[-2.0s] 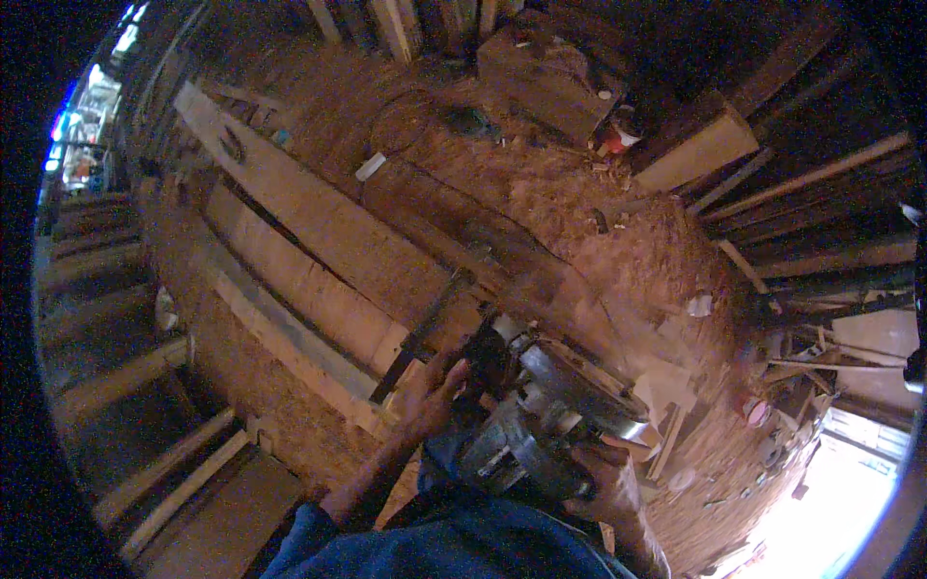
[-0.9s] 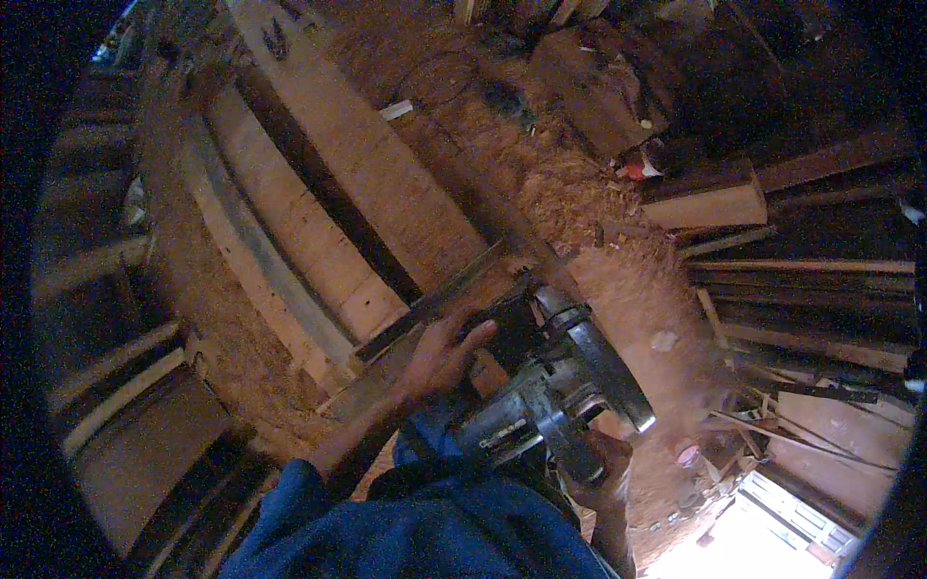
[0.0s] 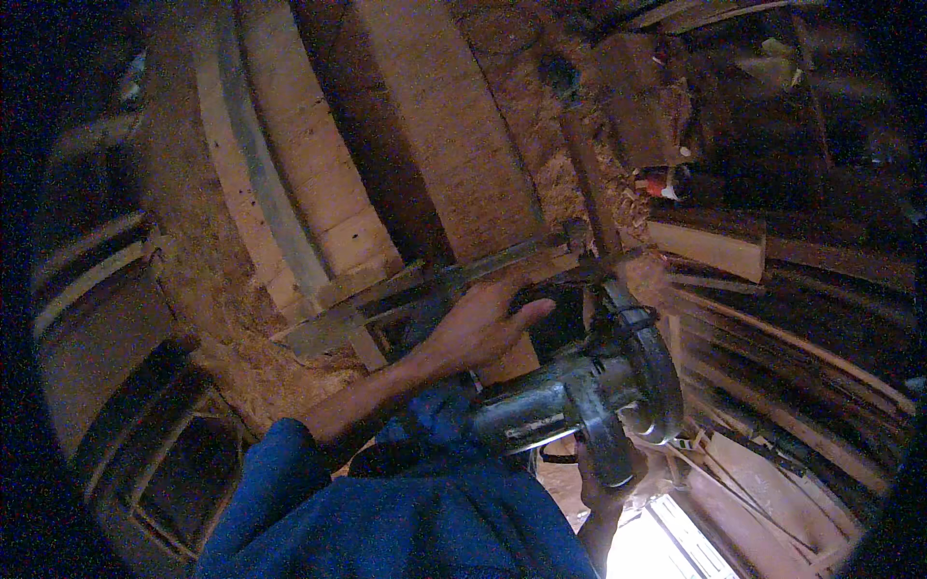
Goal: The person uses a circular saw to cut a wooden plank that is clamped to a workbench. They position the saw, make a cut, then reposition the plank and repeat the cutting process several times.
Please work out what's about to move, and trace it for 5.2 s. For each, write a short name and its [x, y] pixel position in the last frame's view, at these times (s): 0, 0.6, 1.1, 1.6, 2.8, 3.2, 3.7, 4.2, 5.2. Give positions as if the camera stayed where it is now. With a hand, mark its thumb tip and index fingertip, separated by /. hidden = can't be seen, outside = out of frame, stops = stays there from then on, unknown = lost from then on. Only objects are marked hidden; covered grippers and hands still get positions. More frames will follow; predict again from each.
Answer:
circular saw: [582, 384] [591, 382] [593, 380] [592, 370] [597, 365] [599, 361] [598, 355] [593, 298] [704, 429]
left hand: [548, 307]/[537, 284] [554, 310]/[540, 283] [557, 307]/[539, 283] [550, 290]/[536, 256] [554, 278]/[548, 245] [556, 273]/[542, 248] [558, 267]/[530, 267] [537, 199]/[517, 193] [526, 256]/[537, 227]
right hand: [567, 455]/[615, 438] [582, 449]/[616, 436] [587, 451]/[604, 455] [580, 452]/[601, 458] [585, 452]/[605, 456] [589, 449]/[612, 452] [591, 438]/[616, 442] [598, 388]/[632, 360] [702, 463]/[717, 463]

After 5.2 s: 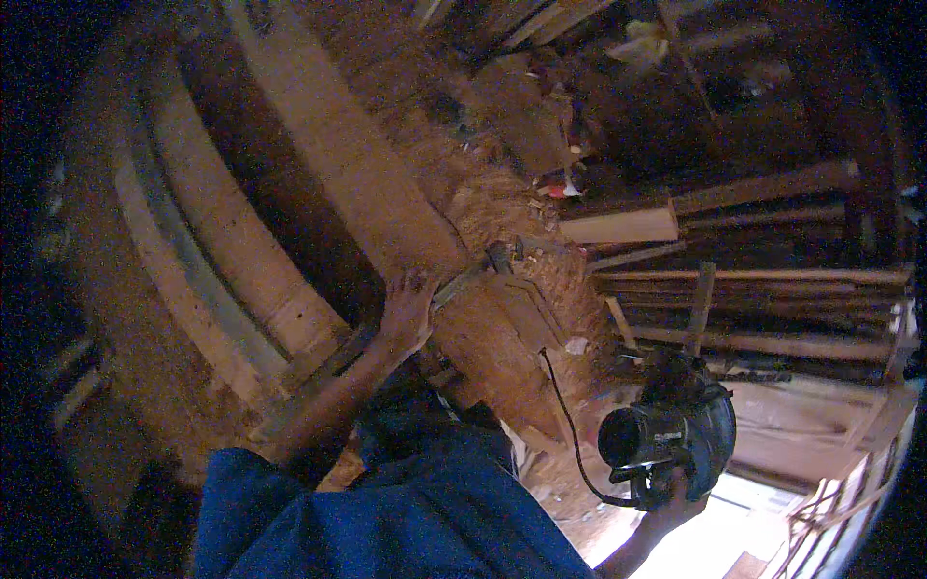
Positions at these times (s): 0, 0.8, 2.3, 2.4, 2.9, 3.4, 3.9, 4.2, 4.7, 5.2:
circular saw: [674, 431] [643, 443] [596, 458] [595, 458] [607, 470] [643, 487] [675, 444] [698, 426] [725, 389] [719, 328]
left hand: [431, 304]/[435, 272] [581, 258]/[571, 254] [555, 251]/[541, 248] [554, 251]/[540, 248] [545, 240]/[534, 236] [541, 241]/[529, 238] [523, 242]/[510, 235] [537, 252]/[529, 244] [553, 264]/[554, 243] [542, 312]/[520, 302]
right hand: [680, 468]/[698, 460] [641, 461]/[647, 464] [599, 473]/[603, 470] [597, 473]/[601, 471] [610, 486]/[614, 485] [641, 501]/[646, 501] [678, 459]/[684, 458] [703, 442]/[708, 441] [729, 401]/[741, 394] [718, 308]/[726, 291]

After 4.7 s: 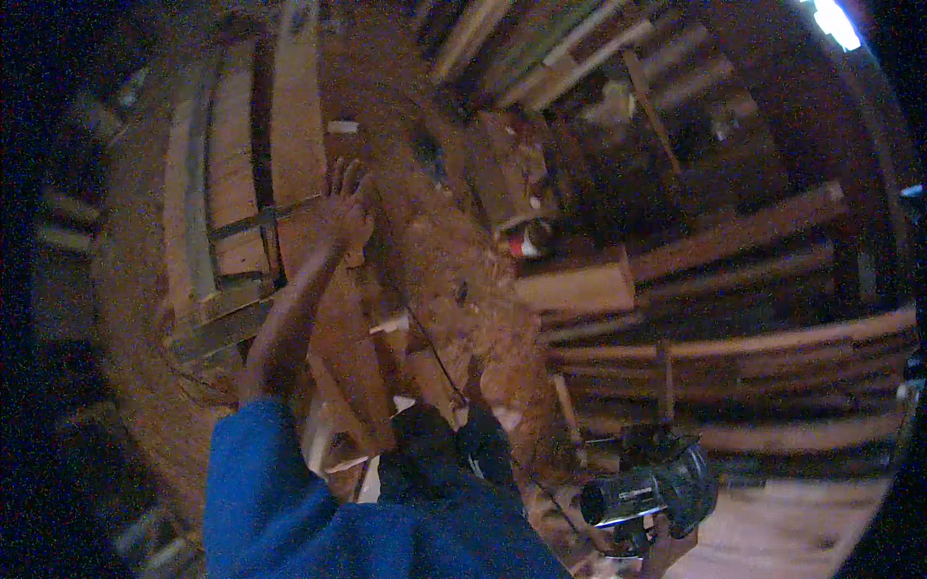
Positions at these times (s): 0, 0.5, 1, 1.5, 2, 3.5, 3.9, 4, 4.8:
circular saw: [652, 489] [667, 391] [682, 341] [639, 140] [488, 3] [332, 72] [326, 71] stops
left hand: [364, 203]/[365, 168] [325, 248]/[302, 224] [381, 268]/[357, 268] [361, 270]/[358, 271] [398, 276]/[377, 297] [422, 354]/[419, 360] [406, 339]/[406, 342] [400, 340]/[402, 348] [398, 344]/[394, 351]
right hand: [657, 510]/[684, 501] [644, 346]/[660, 324] [633, 272]/[645, 243] [638, 102]/[643, 68] outside [351, 34]/[323, 44] [349, 32]/[321, 44] [348, 31]/[320, 44] [360, 25]/[324, 39]

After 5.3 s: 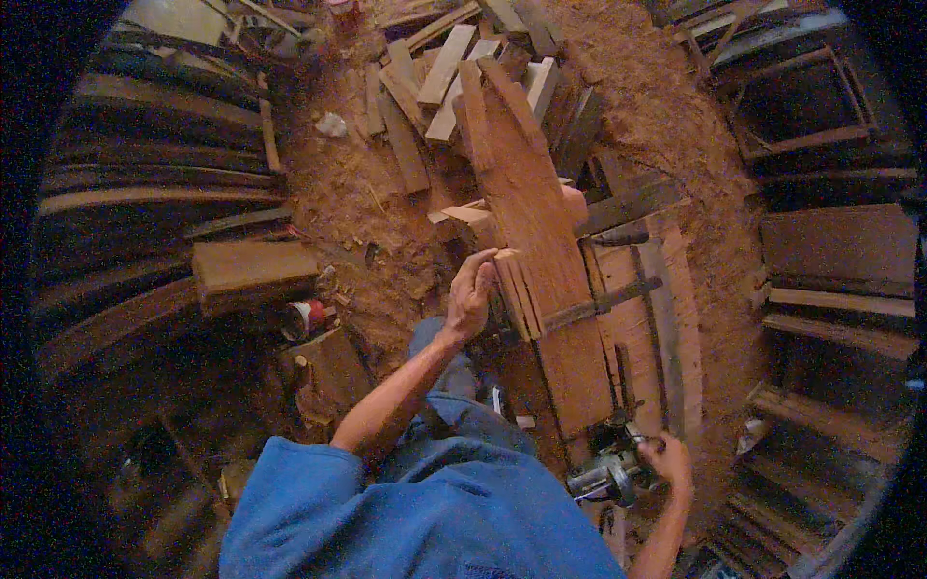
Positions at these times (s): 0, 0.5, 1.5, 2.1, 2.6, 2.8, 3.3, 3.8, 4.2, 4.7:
circular saw: [614, 466] [759, 335] stops
wooden block with slotted end: [514, 294] [514, 294] [706, 213] [701, 208] [699, 195] [696, 188] [697, 199] [672, 229] [650, 245] [623, 189]
metal bar clamp: [594, 307] [594, 307] [747, 220] [741, 204] [745, 198] [742, 184] [753, 208] [739, 228] [751, 148] [751, 148]
left hand: [489, 264]/[489, 254] [557, 253]/[548, 261] [660, 217]/[646, 220] [655, 216]/[641, 213] [656, 211]/[643, 211] [653, 206]/[639, 205] [645, 211]/[634, 213] [629, 234]/[619, 234] [627, 281]/[622, 282] [593, 232]/[582, 236]
right hand: [639, 448]/[656, 436] [701, 226]/[703, 206] [753, 204]/[745, 190] [755, 206]/[751, 187] [758, 199]/[753, 190] [757, 199]/[746, 177] [749, 247]/[756, 226] [727, 270]/[732, 244] [703, 233]/[710, 203] [661, 245]/[655, 190]

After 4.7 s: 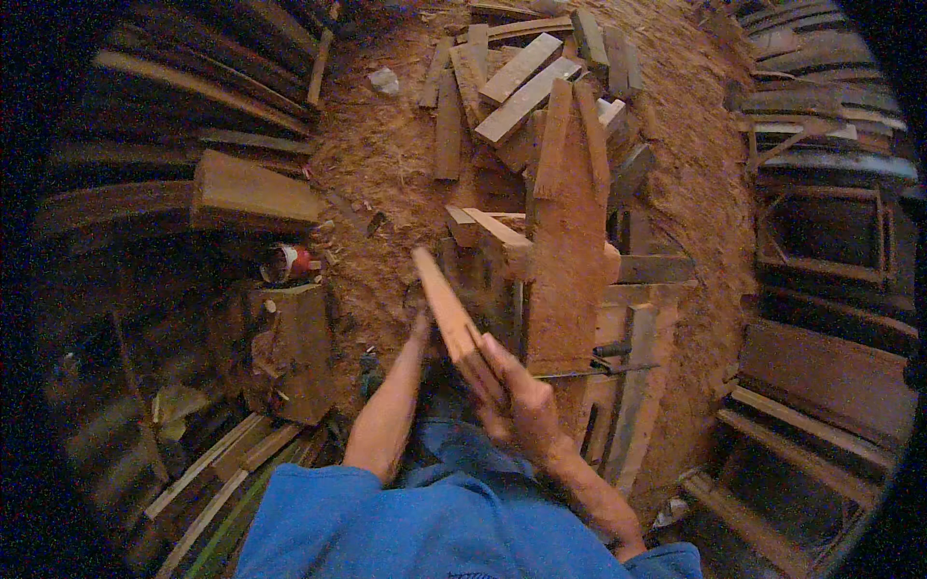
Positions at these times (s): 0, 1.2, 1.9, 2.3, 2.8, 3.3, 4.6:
wooden block with slotted end: [461, 330] [541, 331] [521, 299] [523, 318] [506, 311] [484, 318] hidden
metal bar clamp: [594, 371] [594, 371] [594, 371] [594, 371] [595, 363] [615, 396] [663, 371]
left hand: [469, 317]/[461, 314] [510, 298]/[493, 252] [508, 313]/[496, 299] [503, 311]/[491, 293] [491, 330]/[482, 332] [471, 334]/[470, 328] unknown
right hand: [483, 399]/[490, 345] [584, 375]/[614, 346] [511, 308]/[551, 294] [544, 315]/[560, 294] [594, 347]/[603, 341] [587, 377]/[603, 350] [650, 291]/[647, 288]

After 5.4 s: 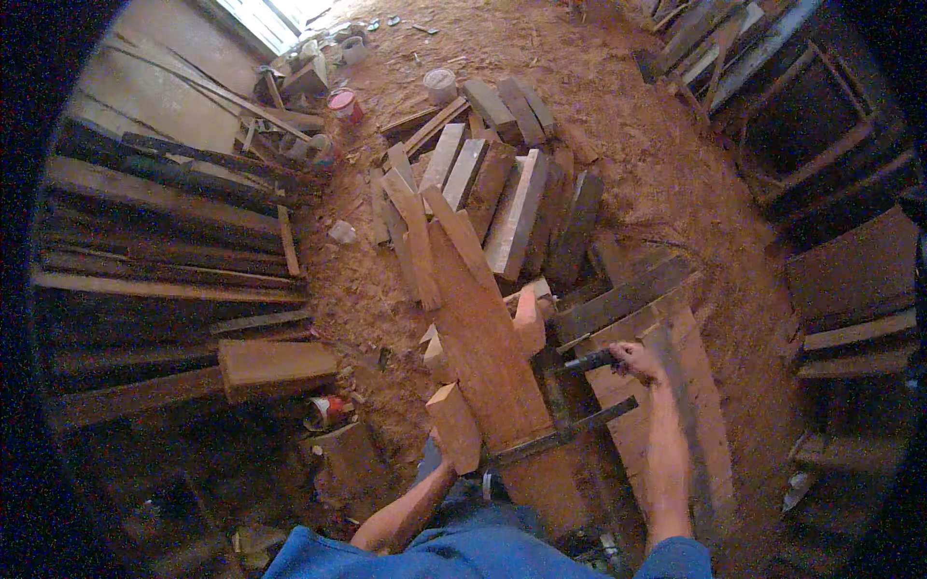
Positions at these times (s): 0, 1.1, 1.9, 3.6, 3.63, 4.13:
right hand: [607, 345]/[606, 352] [604, 339]/[604, 363] [598, 347]/[596, 358] [572, 355]/[581, 351] stops

